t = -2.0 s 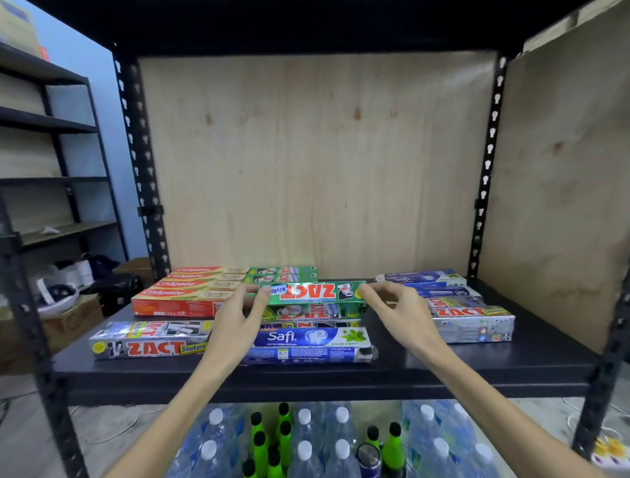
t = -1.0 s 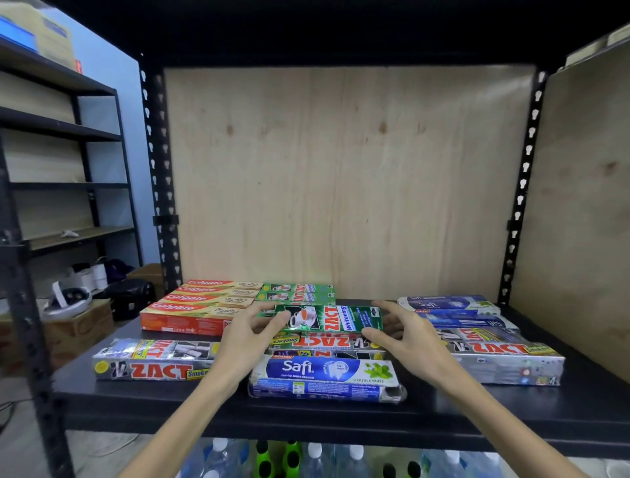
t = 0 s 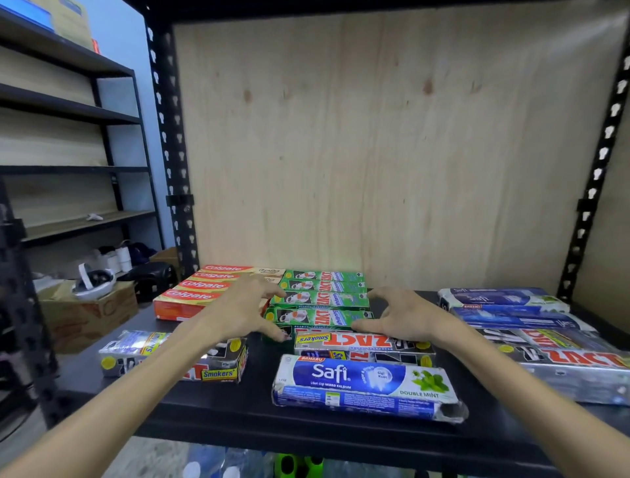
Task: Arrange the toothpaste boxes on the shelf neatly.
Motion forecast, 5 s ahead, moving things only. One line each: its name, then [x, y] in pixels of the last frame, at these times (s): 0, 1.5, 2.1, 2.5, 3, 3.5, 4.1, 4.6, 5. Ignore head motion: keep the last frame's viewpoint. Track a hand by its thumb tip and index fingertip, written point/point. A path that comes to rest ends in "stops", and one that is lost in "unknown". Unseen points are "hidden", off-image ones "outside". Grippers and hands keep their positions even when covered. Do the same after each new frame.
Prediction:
green Zact toothpaste box: [317, 319] [315, 318] [304, 319] stops
blue Safi toothpaste box: [494, 293] [494, 293] [494, 293] [478, 285] [438, 263] [440, 261] [446, 263] [442, 272] [438, 279]
left hand: [288, 337]/[284, 295] [297, 307]/[306, 290] [428, 283]/[424, 284] [439, 284]/[439, 284] [394, 273]/[393, 258] [385, 252]/[380, 257] [388, 264]/[379, 257] [396, 285]/[378, 270] [393, 286]/[372, 276]
right hand: [351, 322]/[353, 303] [365, 291]/[379, 284] [529, 271]/[529, 277] [501, 274]/[511, 275] [465, 280]/[468, 253] [466, 283]/[470, 258] [473, 263]/[475, 254] [459, 287]/[463, 271] [451, 292]/[456, 281]

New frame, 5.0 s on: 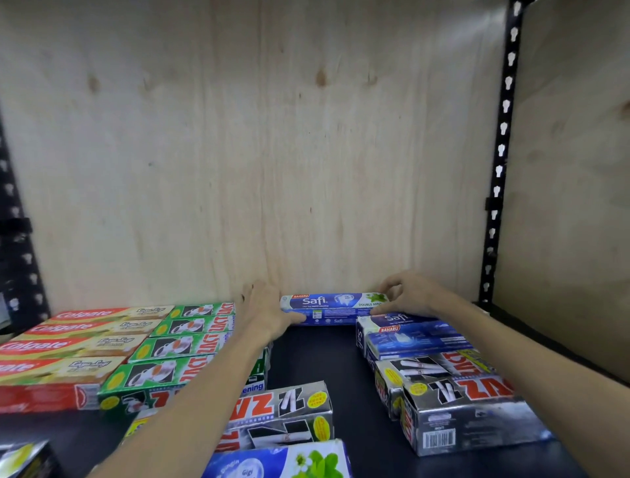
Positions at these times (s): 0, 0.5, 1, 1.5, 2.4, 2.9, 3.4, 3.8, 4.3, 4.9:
blue Safi toothpaste box: [411, 321] [411, 321] [411, 321] [395, 311] [346, 284] [339, 320] [335, 322] [336, 320] [334, 315] [334, 315]
left hand: [307, 312]/[283, 302] [301, 314]/[273, 286] [350, 303]/[338, 303] [357, 339]/[348, 304] [293, 269]/[291, 276] [318, 321]/[291, 310] [309, 331]/[299, 287] [309, 330]/[299, 295] [346, 297]/[337, 290] [382, 347]/[359, 334]
right hand: [371, 312]/[378, 297] [360, 310]/[380, 277] [425, 285]/[446, 304] [411, 283]/[435, 272] [381, 296]/[391, 271] [378, 315]/[390, 308] [377, 321]/[385, 274] [375, 321]/[383, 268] [404, 298]/[407, 281] [465, 326]/[477, 297]

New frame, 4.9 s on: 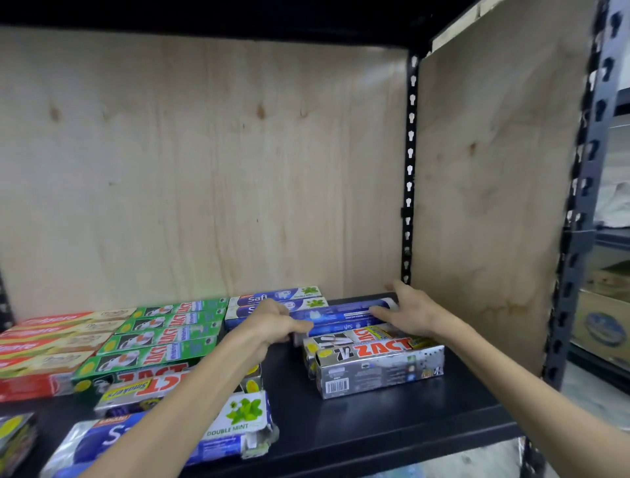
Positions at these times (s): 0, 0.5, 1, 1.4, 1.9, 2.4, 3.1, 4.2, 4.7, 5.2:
blue Safi toothpaste box: [345, 316] [299, 304] [290, 325] [285, 325] [288, 310] [218, 369] [167, 409] [252, 309] [277, 327] [277, 328]
left hand: [310, 329]/[295, 321] [250, 284]/[246, 294] [251, 321]/[230, 335] [257, 333]/[246, 312] [255, 328]/[246, 304] [159, 383]/[162, 349] [151, 424]/[188, 401] [203, 324]/[202, 296] [245, 334]/[244, 318] [242, 337]/[240, 308]
right hand: [370, 309]/[384, 287] [340, 305]/[342, 278] [327, 306]/[324, 304] [323, 313]/[330, 302] [325, 316]/[330, 286] [273, 371]/[289, 336] [222, 397]/[188, 423] [292, 310]/[299, 273] [308, 328]/[316, 306] [307, 329]/[315, 299]

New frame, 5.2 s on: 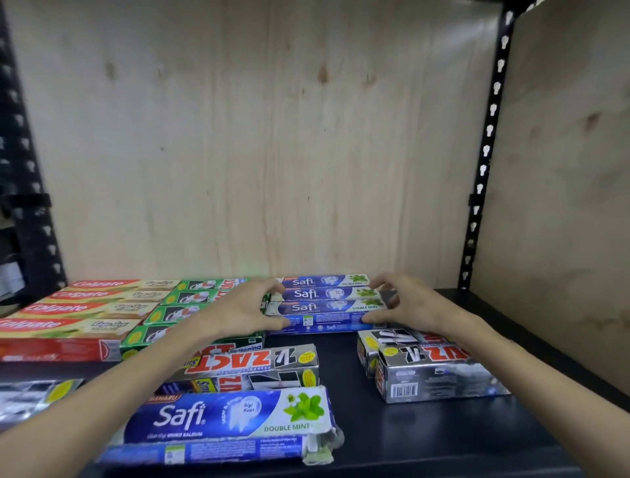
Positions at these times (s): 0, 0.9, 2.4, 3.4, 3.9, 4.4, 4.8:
blue Safi toothpaste box with torn end: [222, 424] [228, 420] [271, 419] [333, 319] [329, 330] stops
silver Zact Smokers toothpaste box: [445, 371] [445, 371] [445, 371] [445, 371] [445, 371] [445, 371] [461, 381]
left hand: [291, 321]/[289, 289] [195, 385]/[225, 366] [171, 470]/[183, 400] [286, 327]/[282, 309] [286, 341]/[282, 309] [288, 345]/[289, 303] [397, 375]/[398, 348]
right hand: [362, 319]/[369, 288] [295, 463]/[307, 358] [311, 460]/[323, 397] [368, 328]/[372, 303] [368, 327]/[374, 292] [376, 306]/[384, 296] [494, 327]/[486, 328]

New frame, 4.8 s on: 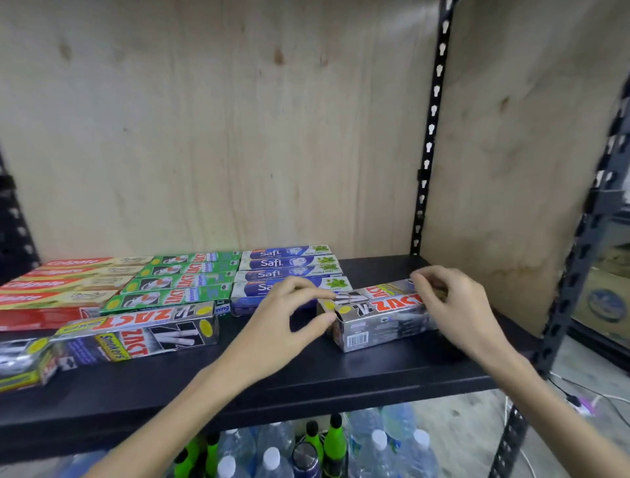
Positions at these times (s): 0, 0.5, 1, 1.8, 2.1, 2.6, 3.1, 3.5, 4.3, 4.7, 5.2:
silver Zact Smokers toothpaste box: [387, 319] [334, 346] [289, 356] [294, 353] [312, 322] [367, 237] [370, 251] stops
silver Zact Smokers toothpaste box: [374, 293] [374, 293] [374, 293] [374, 293] [374, 293] [374, 293] [374, 293] [374, 293] [385, 317] [426, 310] [404, 279]
left hand: [333, 316]/[337, 297] [282, 359]/[276, 332] [244, 376]/[237, 331] [247, 371]/[249, 322] [264, 341]/[259, 286] [344, 242]/[337, 227] [350, 258]/[341, 241] [347, 251]/[339, 247] [333, 326]/[342, 310] [389, 320]/[386, 284] [382, 277]/[369, 261]
right hand: [418, 279]/[414, 280] [368, 325]/[387, 304] [332, 363]/[354, 324] [341, 355]/[348, 316] [358, 326]/[363, 292] [393, 240]/[397, 226] [392, 258]/[402, 245] [398, 248]/[405, 245] [407, 330]/[410, 294] [451, 315]/[469, 269] [428, 281]/[446, 248]

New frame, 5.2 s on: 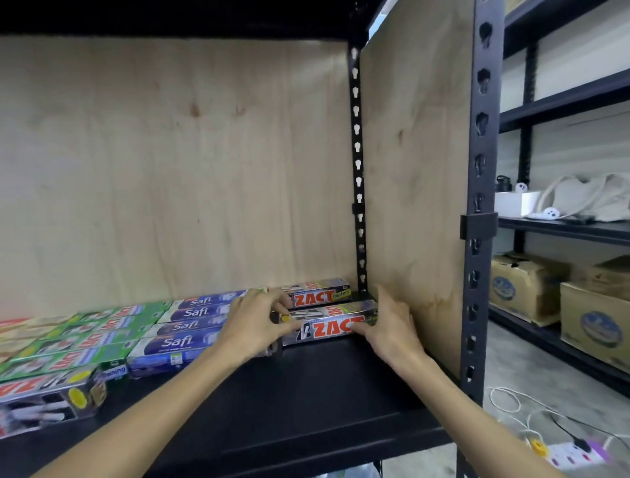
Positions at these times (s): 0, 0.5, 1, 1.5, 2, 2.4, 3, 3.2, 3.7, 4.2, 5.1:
silver Zact Smokers toothpaste box: [329, 322] [313, 308] [313, 305] [304, 309] stops
silver Zact Smokers toothpaste box: [25, 404] [25, 404] [25, 404] [25, 404] [25, 404] [48, 398] [148, 390] [165, 383] [161, 388] [136, 414] [95, 436]
left hand: [304, 321]/[292, 304] [290, 311]/[279, 294] [290, 307]/[279, 289] [268, 325]/[256, 290] [34, 406]/[40, 352] outside [26, 405]/[51, 401] [50, 391]/[81, 381] [41, 439]/[61, 402] [54, 435]/[28, 427] outside/[47, 404]
right hand: [353, 323]/[374, 284] [344, 295]/[353, 279] [343, 296]/[351, 277] [308, 319]/[321, 288] [124, 396]/[156, 342] [24, 435]/[58, 364] [165, 390]/[166, 379] [184, 378]/[187, 371] [166, 393]/[202, 375] [131, 439]/[125, 447] outside/[131, 369]

